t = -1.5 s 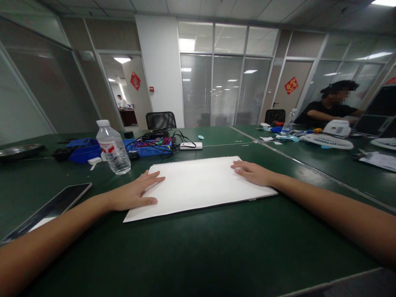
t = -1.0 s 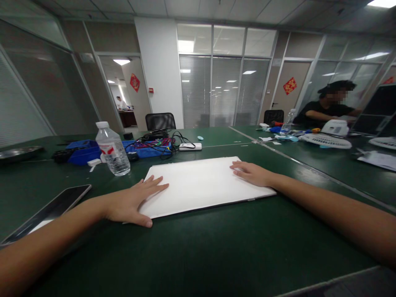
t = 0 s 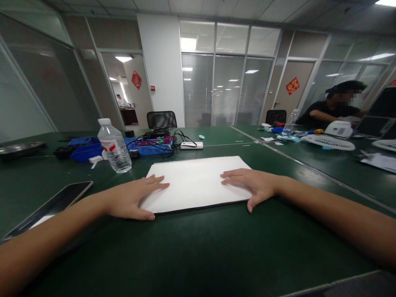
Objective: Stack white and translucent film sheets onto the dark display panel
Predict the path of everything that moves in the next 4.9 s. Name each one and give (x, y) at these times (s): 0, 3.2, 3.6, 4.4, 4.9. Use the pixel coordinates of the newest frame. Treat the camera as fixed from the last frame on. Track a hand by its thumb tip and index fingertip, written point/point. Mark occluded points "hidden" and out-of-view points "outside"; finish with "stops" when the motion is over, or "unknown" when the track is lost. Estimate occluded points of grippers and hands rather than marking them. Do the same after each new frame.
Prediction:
dark display panel: (201, 205) (203, 167) (204, 168) (278, 147) (309, 156)
white film sheet: (199, 181) (203, 162) (204, 162) hidden hidden
left hand: (154, 217)/(168, 183) (147, 174)/(153, 171) unknown
right hand: (249, 212)/(223, 182) (257, 148)/(265, 142) (247, 168)/(246, 159) (294, 131)/(296, 125) (315, 147)/(313, 142)

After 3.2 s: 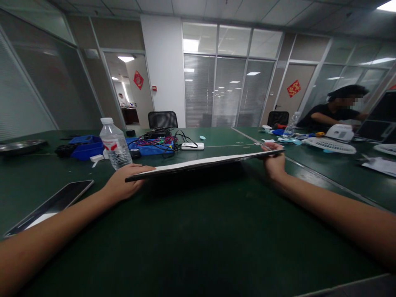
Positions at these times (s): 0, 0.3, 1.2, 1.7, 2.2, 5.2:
dark display panel: (204, 167) (205, 169) (280, 149) (311, 159) (293, 160) (196, 164)
white film sheet: (204, 163) (205, 163) hidden hidden hidden (293, 168)
right hand: (259, 150)/(267, 144) (248, 170)/(248, 160) (296, 133)/(298, 128) (316, 150)/(315, 145) (296, 156)/(292, 151) (290, 173)/(273, 165)

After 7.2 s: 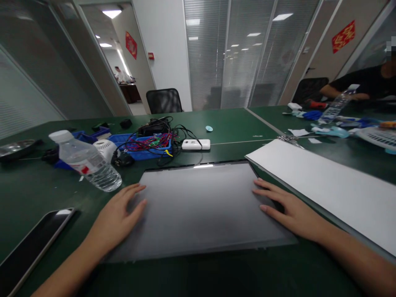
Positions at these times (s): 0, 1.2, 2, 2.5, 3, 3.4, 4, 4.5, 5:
translucent film sheet: (199, 206) (162, 208) (162, 208) (162, 208) (162, 208) (162, 208) (138, 211) hidden hidden
translucent film sheet: hidden (324, 193) (232, 200) (224, 201) (217, 201) (213, 210) (205, 210) (199, 208) (197, 210)
left hand: (144, 203)/(144, 191) (148, 222)/(151, 204) unknown
right hand: (262, 209)/(251, 192) (302, 183)/(304, 179) (256, 219)/(253, 206) unknown

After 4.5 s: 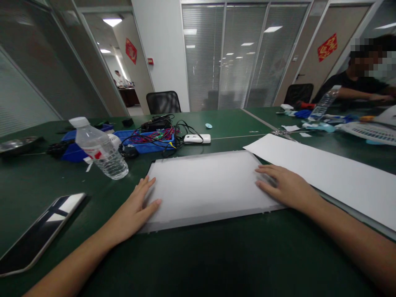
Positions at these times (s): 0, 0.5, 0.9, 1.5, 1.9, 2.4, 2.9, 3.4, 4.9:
white film sheet: (328, 171) (328, 171) (328, 171) (328, 171) (328, 171) (328, 171) (328, 171) (361, 182) (203, 202)
translucent film sheet: (204, 186) (203, 188) (204, 187) (203, 187) (203, 188) (204, 188) (204, 196) stops
left hand: (160, 199)/(155, 179) (155, 204)/(161, 186) (146, 245)/(162, 195) (154, 232)/(164, 192) (151, 236)/(162, 197) (152, 198)/(155, 180) (146, 191)/(147, 185) (149, 195)/(148, 181) (150, 197)/(147, 177)
right hand: (258, 182)/(256, 170) (258, 187)/(253, 173) (258, 187)/(252, 173) (265, 219)/(247, 184) (264, 217)/(249, 197) (264, 177)/(263, 171) (274, 172)/(272, 165) (293, 165)/(292, 167) (260, 219)/(244, 196)

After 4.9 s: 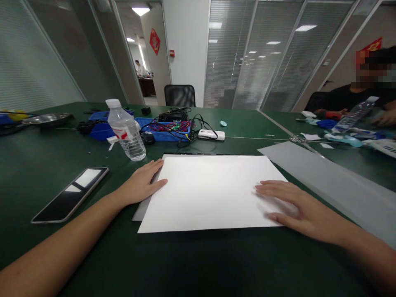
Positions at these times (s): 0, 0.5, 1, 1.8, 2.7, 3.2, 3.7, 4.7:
translucent film sheet: (334, 181) (334, 181) (334, 181) (370, 195) (246, 185) (226, 184) (217, 186) (216, 186)
right hand: (272, 216)/(257, 192) (273, 226)/(256, 198) (286, 178)/(287, 171) (319, 172)/(318, 165) (285, 181)/(281, 178) (270, 192)/(261, 179) (270, 195)/(260, 189) (286, 178)/(281, 168)

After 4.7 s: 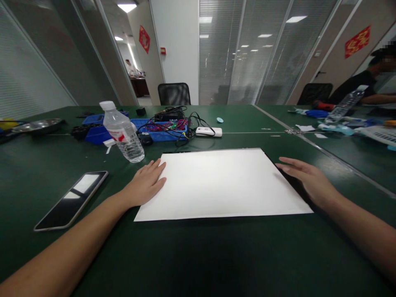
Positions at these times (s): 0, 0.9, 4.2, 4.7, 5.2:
white film sheet: (217, 181) (226, 173) hidden hidden (394, 166)
translucent film sheet: (217, 181) (226, 173) hidden hidden (395, 163)
left hand: (165, 178)/(164, 164) (160, 171)/(163, 162) (154, 164)/(158, 162) stops
right hand: (284, 169)/(279, 159) (299, 165)/(301, 168) unknown

